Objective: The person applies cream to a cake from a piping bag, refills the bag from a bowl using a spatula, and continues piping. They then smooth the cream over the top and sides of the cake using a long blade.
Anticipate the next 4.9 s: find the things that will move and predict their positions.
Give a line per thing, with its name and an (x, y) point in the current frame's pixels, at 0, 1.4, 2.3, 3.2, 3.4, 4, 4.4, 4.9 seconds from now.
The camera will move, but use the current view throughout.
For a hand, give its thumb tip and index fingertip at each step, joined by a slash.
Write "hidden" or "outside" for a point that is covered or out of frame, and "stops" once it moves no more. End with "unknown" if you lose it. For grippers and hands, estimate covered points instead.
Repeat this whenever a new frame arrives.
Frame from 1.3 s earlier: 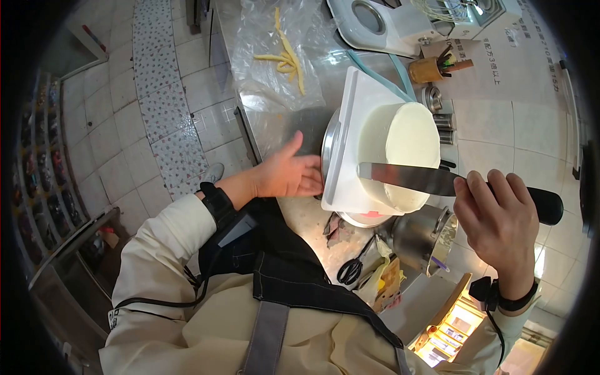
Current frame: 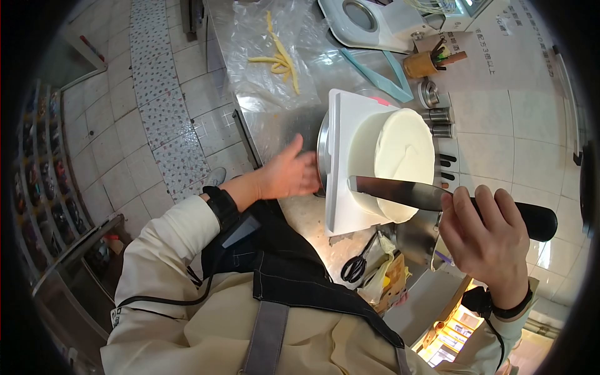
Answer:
round white frosted cake: (393, 166) (395, 148) (402, 156) (398, 164) (394, 163) (393, 151) (382, 137) (380, 131)
square white cake board: (361, 163) (357, 153) (369, 158) (363, 170) (362, 164) (370, 159) (369, 148) (369, 148)
round metal cake turntable: (340, 163) (344, 160) (350, 166) (349, 165) (349, 162) (367, 160) (369, 164) (365, 165)
long black-handled palette knife: (452, 202) (458, 198) (465, 216) (460, 234) (461, 238) (469, 270) (402, 299) (354, 260)
left hand: (298, 134)/(326, 162) (289, 131)/(321, 154) (289, 121)/(322, 146) (281, 109)/(320, 130) (297, 129)/(327, 162) (283, 110)/(324, 136) (291, 120)/(321, 153) (298, 128)/(318, 159)
right hand: (460, 208)/(466, 212) (463, 204)/(472, 213) (466, 220)/(471, 225) (458, 235)/(465, 240) (456, 238)/(463, 244) (453, 279)/(458, 271) (388, 297)/(390, 295) (346, 259)/(348, 257)

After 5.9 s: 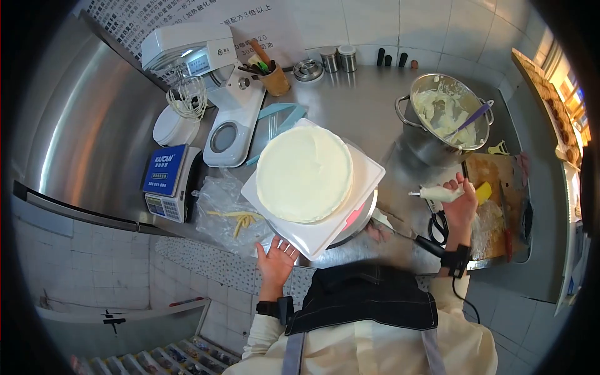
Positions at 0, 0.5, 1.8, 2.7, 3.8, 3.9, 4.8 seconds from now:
round white frosted cake: (305, 174) (310, 174) (299, 187) (300, 181) (296, 194) (297, 194) (307, 192)
square white cake board: (313, 188) (317, 186) (319, 190) (318, 186) (320, 195) (318, 197) (320, 200)
round metal cake turntable: (322, 197) (321, 198) (319, 199) (312, 205) (318, 199) (319, 197) (320, 190)
cream-filled piping bag: (450, 194) (451, 189) (431, 179) (415, 189) (434, 179) (434, 179) (393, 151)
left hand: (254, 242)/(282, 234) (261, 240)/(292, 228) (274, 242)/(304, 235) (268, 241)/(301, 237) (243, 241)/(273, 233) (245, 242)/(275, 234) (280, 247)/(307, 239)
right hand: (466, 181)/(458, 176) (525, 194)/(499, 202) (431, 170)/(420, 182) (412, 180)/(399, 194) (431, 173)/(415, 188) (431, 173)/(415, 188) (439, 146)/(414, 171)

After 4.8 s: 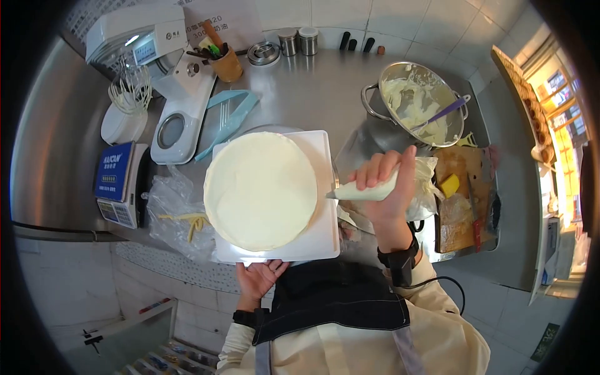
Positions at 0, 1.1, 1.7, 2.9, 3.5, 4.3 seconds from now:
round white frosted cake: (262, 191) (264, 185) (269, 177) (279, 180) (276, 191) (273, 187)
square white cake board: (276, 199) (269, 193) (271, 185) (279, 187) (282, 195) (276, 200)
round metal cake turntable: (276, 187) (284, 199) (277, 197) (269, 200) (271, 191) (271, 190)
cream-filled piping bag: (386, 186) (356, 145) (393, 138) (372, 153) (365, 137) (415, 174)
left hand: (237, 254)/(265, 242) (205, 251)/(235, 236) (213, 250)/(240, 235) (201, 250)/(229, 235) (204, 252)/(232, 236) (227, 249)/(253, 235)
right hand: (417, 149)/(388, 177) (357, 97)/(340, 139) (434, 95)/(400, 124) (371, 105)/(357, 150) (356, 92)/(349, 139) (381, 188)/(400, 193)

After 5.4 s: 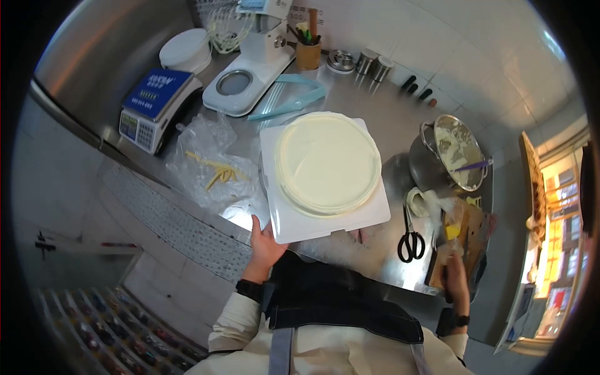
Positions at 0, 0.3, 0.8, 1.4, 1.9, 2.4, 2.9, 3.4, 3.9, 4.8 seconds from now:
round white frosted cake: (328, 165) (323, 162) (297, 176) (301, 169) (306, 163) (318, 162) (318, 170) (317, 175) (312, 171) (310, 160)
square white cake board: (324, 182) (305, 183) (281, 192) (286, 189) (289, 180) (304, 180) (303, 187) (299, 190) (299, 194) (295, 182)
round metal cake turntable: (321, 182) (306, 189) (278, 203) (290, 202) (293, 199) (298, 197) (294, 192) (290, 196) (295, 200) (295, 197)
long black-handled palette knife: (454, 258) (490, 151) (242, 192) (251, 174) (274, 174) (287, 176) (291, 184) (286, 194) (280, 197) (287, 180)
left hand: (250, 215)/(284, 210) (240, 209)/(269, 196) (248, 212)/(279, 210) (258, 216)/(286, 204) (255, 205)/(291, 202) stops
right hand: (450, 260)/(444, 257) (542, 173)/(534, 150) (261, 179)/(250, 180) (268, 161)/(255, 163) (291, 159)/(286, 162) (306, 160)/(306, 164) (314, 171)/(315, 173) (311, 175)/(300, 182) (301, 184)/(303, 185) (313, 163)/(305, 167)

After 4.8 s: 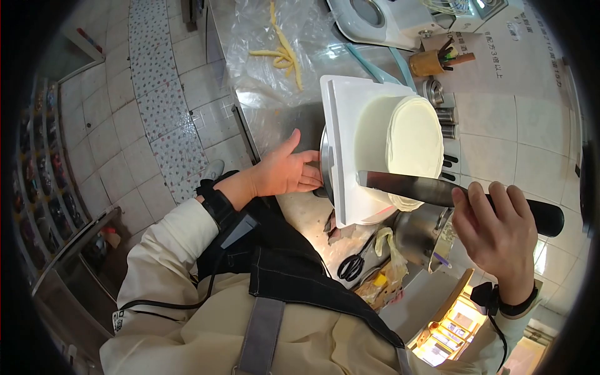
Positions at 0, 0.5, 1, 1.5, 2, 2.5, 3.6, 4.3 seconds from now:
round white frosted cake: (399, 153) (404, 156) (405, 163) (402, 169) (398, 170) (395, 168) (397, 152) (404, 154)
square white cake board: (364, 150) (368, 150) (374, 158) (370, 165) (367, 167) (359, 162) (358, 150) (369, 143)
long black-handled palette knife: (459, 196) (463, 204) (463, 216) (460, 224) (456, 228) (454, 229) (460, 218) (464, 217)
left hand: (298, 130)/(330, 162) (294, 120)/(330, 149) (290, 113)/(328, 140) (288, 109)/(328, 134) (289, 104)/(330, 132) (290, 106)/(328, 135) (278, 94)/(325, 115) (293, 114)/(328, 141)
right hand: (472, 202)/(475, 203) (470, 210)/(476, 216) (467, 219)/(475, 229) (462, 227)/(471, 235) (457, 231)/(467, 237) (454, 232)/(466, 236) (463, 220)/(471, 226) (467, 222)/(475, 227)

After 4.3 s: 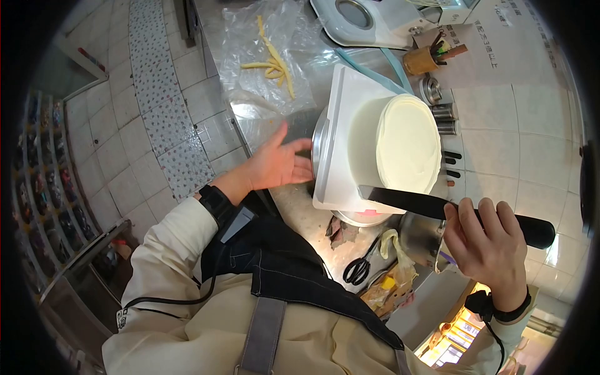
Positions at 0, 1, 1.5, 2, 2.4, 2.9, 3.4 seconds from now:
round white frosted cake: (396, 152) (399, 163) (395, 167) (390, 165) (389, 161) (389, 150) (379, 135)
square white cake board: (360, 144) (369, 156) (362, 167) (357, 164) (351, 163) (371, 157) (368, 152)
round metal cake turntable: (346, 164) (346, 159) (345, 157) (341, 160) (344, 155) (368, 163) (364, 171)
long black-handled palette knife: (456, 210) (458, 227) (454, 235) (450, 238) (452, 238) (455, 277) (433, 284)
left hand: (283, 121)/(320, 145) (284, 111)/(320, 139) (283, 116)/(319, 140) (279, 115)/(318, 141) (287, 128)/(321, 151) (274, 103)/(313, 126) (287, 124)/(313, 160)
right hand: (460, 215)/(468, 219) (458, 230)/(467, 232) (452, 238)/(461, 241) (447, 240)/(459, 244) (447, 241)/(458, 244) (462, 292)/(463, 284) (422, 294)/(425, 294)

